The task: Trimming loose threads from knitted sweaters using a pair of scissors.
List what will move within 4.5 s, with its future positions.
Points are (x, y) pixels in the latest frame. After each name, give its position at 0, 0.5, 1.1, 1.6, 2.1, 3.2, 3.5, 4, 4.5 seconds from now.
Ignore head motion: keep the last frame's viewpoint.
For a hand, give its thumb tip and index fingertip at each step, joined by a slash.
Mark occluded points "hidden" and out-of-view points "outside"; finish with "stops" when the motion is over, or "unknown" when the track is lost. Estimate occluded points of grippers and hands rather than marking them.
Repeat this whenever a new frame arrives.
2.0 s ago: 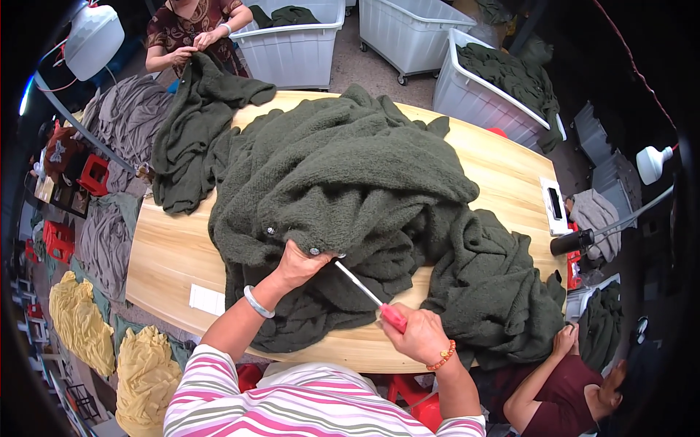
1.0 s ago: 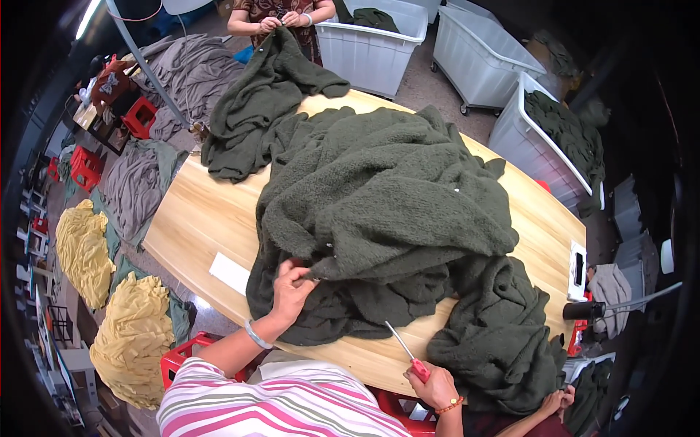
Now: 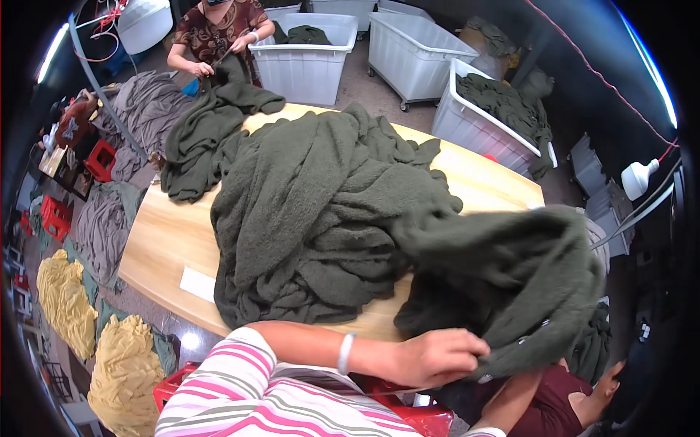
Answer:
red-handled scissors: (415, 320) (460, 305) (373, 315) (329, 303) (307, 288) (316, 280) (304, 286) (317, 297) (316, 297)
dark green knitted sweater: (514, 273) (483, 289) stops
dark green knitted sweater: (287, 186) (287, 186) (273, 204) (280, 185) (278, 192) (277, 189) (279, 189) (278, 194) (281, 195)
left hand: (458, 373)/(460, 366) (266, 273)/(253, 244) (243, 263)/(243, 256) (307, 237)/(309, 221) (283, 233)/(291, 221) (282, 233)/(288, 231) (284, 235)/(290, 235) (279, 259)/(278, 249) (289, 254)/(289, 244)
right hand: (531, 294)/(530, 293) (449, 322)/(455, 309) (366, 334)/(376, 319) (321, 323)/(334, 306) (305, 307)/(317, 296) (309, 304)/(320, 296) (305, 303)/(316, 297) (314, 314)/(323, 306) (314, 317)/(325, 310)

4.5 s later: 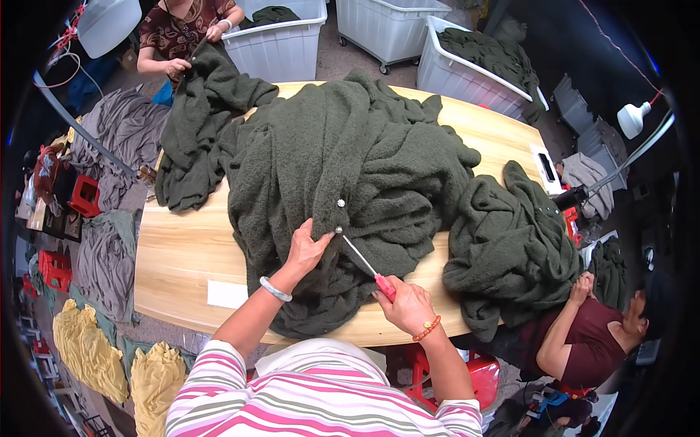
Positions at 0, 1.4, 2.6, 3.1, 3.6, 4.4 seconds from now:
red-handled scissors: (374, 274) (358, 293) (327, 290) (339, 288) (333, 302) (355, 279)
dark green knitted sweater: (315, 173) (297, 177) (299, 185) (299, 187) (301, 186) (304, 170)
left hand: (330, 235)/(327, 224) (266, 249)/(260, 241) (284, 255)/(285, 253) (281, 263)/(272, 252) (296, 262)/(292, 262) (309, 224)/(307, 215)
right hand: (377, 296)/(384, 287) (361, 310)/(368, 301) (333, 307)/(345, 300) (344, 306)/(354, 300) (342, 318)/(352, 311) (358, 299)/(366, 292)

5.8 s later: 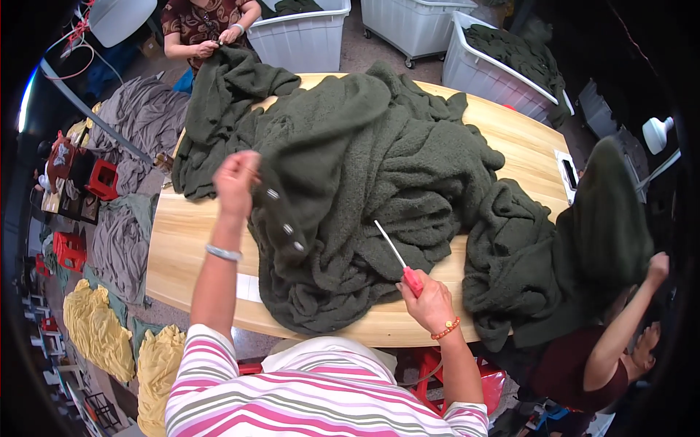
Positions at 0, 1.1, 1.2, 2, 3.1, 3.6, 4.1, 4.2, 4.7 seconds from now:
red-handled scissors: (404, 265) (398, 301) (392, 309) (388, 286) (393, 322) (344, 313) (401, 314) (407, 311) (397, 304)
dark green knitted sweater: (312, 158) (315, 184) (316, 185) (324, 193) (394, 192) (370, 191) (358, 197) stops
left hand: (252, 160)/(253, 158) (342, 277)/(340, 270) (342, 276)/(340, 270) (376, 342)/(387, 337) (448, 199)/(430, 154) (357, 129)/(337, 113) (377, 248)/(376, 245) (376, 247)/(376, 248) (369, 248)/(367, 256)
right hand: (400, 286)/(408, 282) (399, 320)/(407, 313) (396, 327)/(404, 320) (380, 312)/(387, 297) (394, 338)/(399, 332) (355, 327)/(355, 314) (398, 330)/(404, 322) (400, 328)/(407, 321) (395, 320)/(403, 318)

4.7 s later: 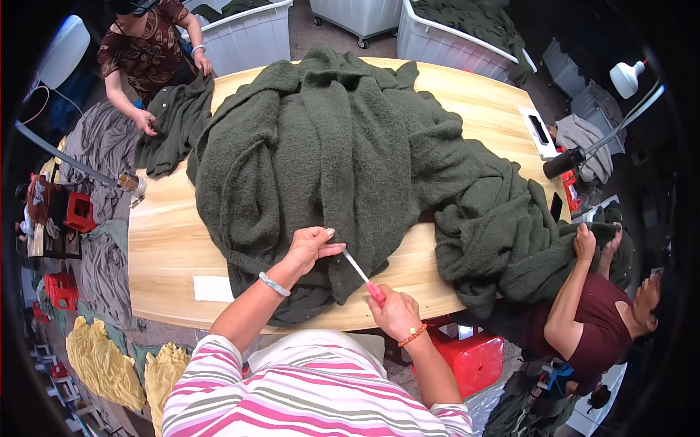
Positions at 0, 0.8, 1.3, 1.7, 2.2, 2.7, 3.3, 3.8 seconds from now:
red-handled scissors: (367, 282) (365, 308) (373, 305) (369, 324) (362, 327) (379, 327) (378, 318) (385, 282)
left hand: (330, 229)/(329, 237) (336, 254)/(331, 263) (332, 256)/(331, 264) (335, 274)/(327, 280) (333, 278)/(331, 286) (337, 287)/(333, 291) (329, 288)/(324, 292) (250, 245)/(246, 241)
right hand: (368, 299)/(376, 295) (371, 323)/(380, 319) (375, 322)/(383, 320) (377, 336)/(386, 335) (371, 342)/(379, 336) (382, 343)/(391, 339) (378, 333)/(387, 328) (383, 298)/(390, 291)

